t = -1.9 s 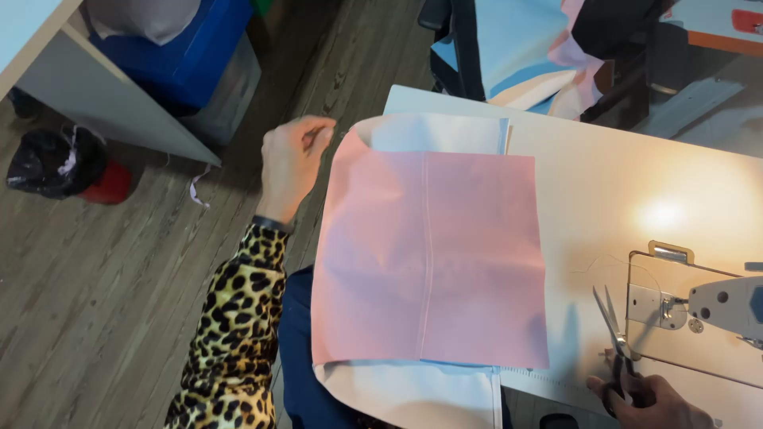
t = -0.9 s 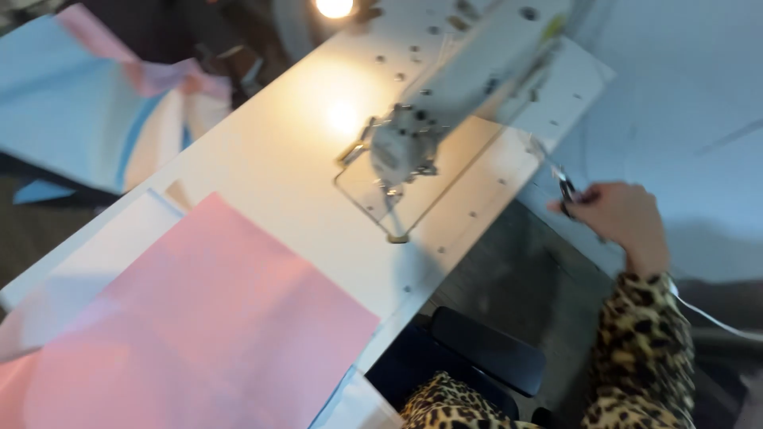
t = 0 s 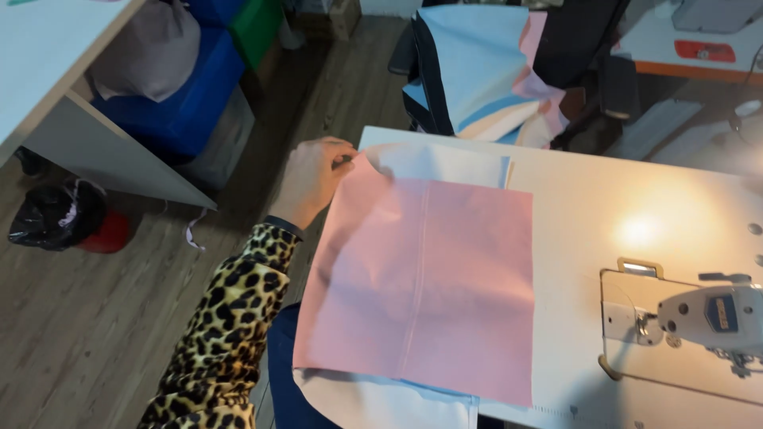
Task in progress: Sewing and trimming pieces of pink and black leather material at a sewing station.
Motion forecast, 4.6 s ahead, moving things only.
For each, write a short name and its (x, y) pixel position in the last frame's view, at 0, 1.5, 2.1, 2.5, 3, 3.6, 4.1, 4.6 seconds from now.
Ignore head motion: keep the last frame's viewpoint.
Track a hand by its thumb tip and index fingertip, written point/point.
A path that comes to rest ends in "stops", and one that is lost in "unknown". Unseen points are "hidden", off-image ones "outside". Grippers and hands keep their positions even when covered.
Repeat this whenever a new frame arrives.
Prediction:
pink leather piece with white, blue and black panels: (415, 286) (356, 266) (359, 263) (361, 256) (355, 252) (364, 259) (375, 268) (371, 277)
left hand: (355, 163)/(354, 153) (339, 143)/(341, 137) (340, 121)/(349, 96) (346, 128)/(359, 119) (340, 143)/(346, 132) (340, 181)/(340, 165) (361, 188)/(325, 166) (365, 191)/(329, 169)
right hand: (639, 389)/(649, 371) (360, 152)/(361, 144) (377, 126)/(376, 116) (382, 135)/(379, 122) (374, 145)/(382, 134) (409, 185)/(420, 181) (428, 196)/(441, 202) (427, 186)/(442, 190)

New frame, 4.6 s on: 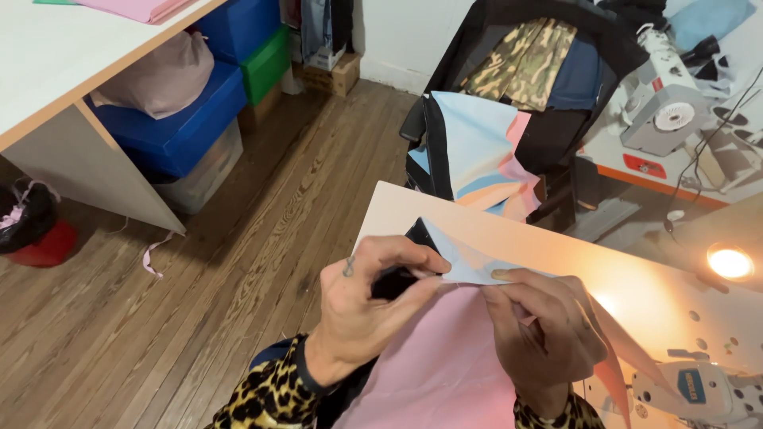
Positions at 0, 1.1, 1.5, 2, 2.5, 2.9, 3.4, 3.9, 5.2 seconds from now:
pink leather piece with white, blue and black panels: (447, 369) (451, 365) (458, 365) (467, 371) (461, 363) (460, 360) (439, 364) (401, 353) (418, 374)
left hand: (444, 279)/(418, 255) (459, 267)/(465, 244) (436, 266)/(443, 253) (439, 275)/(446, 264) (418, 265)/(418, 244) (423, 260)/(392, 239) (411, 263)/(382, 235) (367, 202)/(372, 195) (548, 319)/(541, 314)
right hand: (489, 274)/(510, 284) (494, 271)/(509, 274) (487, 273)/(518, 283) (501, 295)/(519, 278) (491, 289)/(504, 277) (502, 281)/(513, 279) (494, 288)/(501, 287) (428, 235)/(439, 232) (549, 351)/(545, 360)

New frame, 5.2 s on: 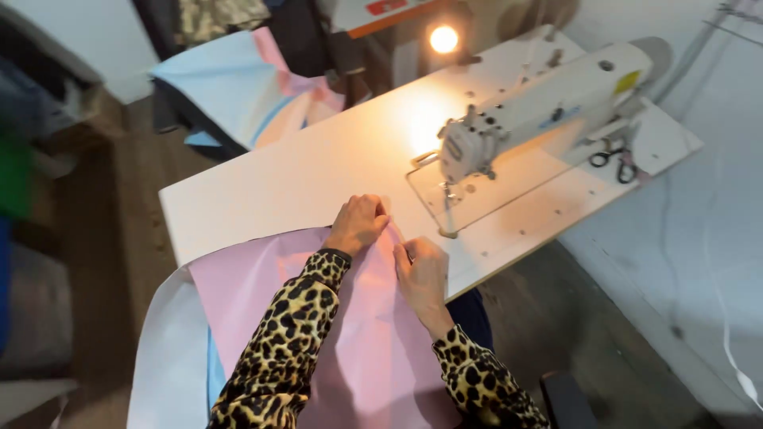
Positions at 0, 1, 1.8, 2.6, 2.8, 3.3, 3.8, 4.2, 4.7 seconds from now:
pink leather piece with white, blue and black panels: (328, 352) (354, 295) (355, 317) (356, 333) (365, 337) (363, 335) (346, 324) (339, 315) (338, 308)
left hand: (387, 216)/(382, 216) (398, 202)/(392, 199) (395, 199)/(388, 201) (395, 202)/(390, 207) (398, 200)/(387, 204) (398, 205)/(385, 202) (394, 202)/(387, 194) (398, 199)/(390, 193) (403, 210)/(391, 194)
right hand: (397, 244)/(402, 251) (420, 233)/(405, 201) (417, 240)/(404, 206) (416, 229)/(404, 202) (418, 229)/(406, 207) (415, 233)/(405, 202) (410, 231)/(404, 202) (417, 248)/(425, 237) (421, 257)/(435, 267)

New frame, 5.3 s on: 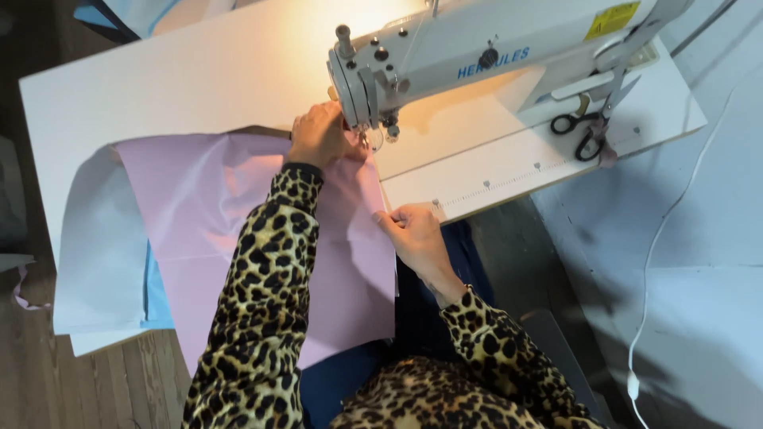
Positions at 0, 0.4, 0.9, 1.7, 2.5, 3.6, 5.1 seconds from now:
pink leather piece with white, blue and black panels: (268, 250) (266, 258) (270, 243) (273, 240) (275, 234) (268, 238) (272, 240)
left hand: (364, 152)/(350, 121) (369, 163)/(357, 129) (368, 149)/(359, 120) (369, 154)/(358, 114) (360, 130)/(347, 121) (358, 138)/(351, 118) (364, 159)/(352, 128)
right hand: (378, 216)/(388, 228) (386, 242)/(388, 248) (393, 254)/(388, 258) (392, 255)/(385, 261) (391, 251)/(384, 259) (386, 253)/(378, 260) (535, 157)/(538, 131)

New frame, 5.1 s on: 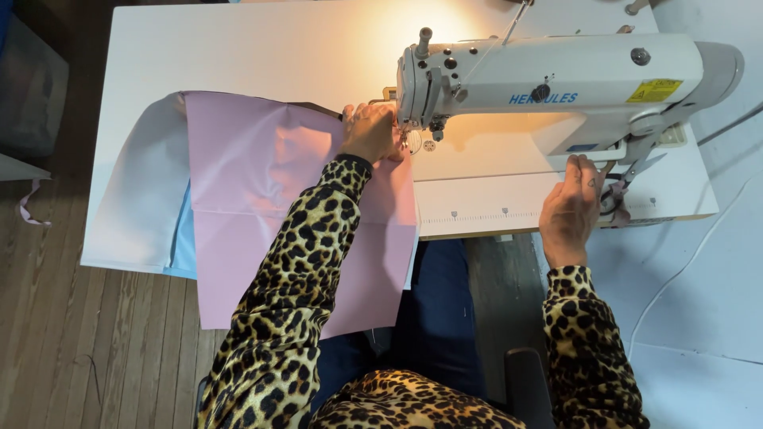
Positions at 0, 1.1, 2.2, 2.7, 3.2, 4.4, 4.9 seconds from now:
pink leather piece with white, blue and black panels: (298, 218) (300, 201) (298, 189) (320, 177) (321, 179) (299, 216) (295, 211)
left hand: (399, 158)/(393, 126) (400, 137)/(394, 103) (419, 222)/(406, 188) (386, 185)/(379, 192) unknown
right hand: (567, 181)/(574, 157) (409, 259)/(403, 269) (405, 256)/(392, 256) (440, 220)/(431, 231) (398, 174)/(395, 185) (406, 198)/(415, 204) (406, 199)/(407, 192)

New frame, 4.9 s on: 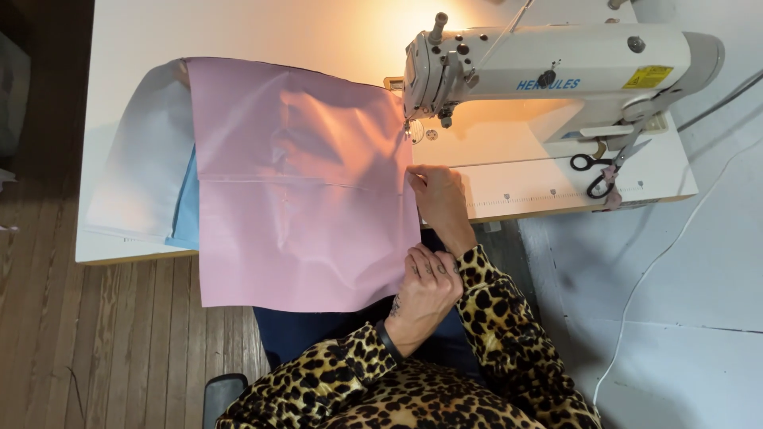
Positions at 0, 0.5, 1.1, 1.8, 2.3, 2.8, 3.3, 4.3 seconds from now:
left hand: (441, 267)/(426, 250) (429, 255)/(421, 241) (437, 263)/(428, 257) (398, 185)/(401, 153) (398, 179)/(403, 158) (401, 185)/(403, 154) (402, 189)/(402, 153) (401, 184)/(399, 146)
right hand: (410, 175)/(411, 168) (411, 168)/(415, 175) (410, 168)/(411, 178) (408, 181)/(417, 187) (408, 197)/(411, 204) (414, 241)/(410, 244) (417, 253)/(413, 256) (417, 243)/(411, 245)

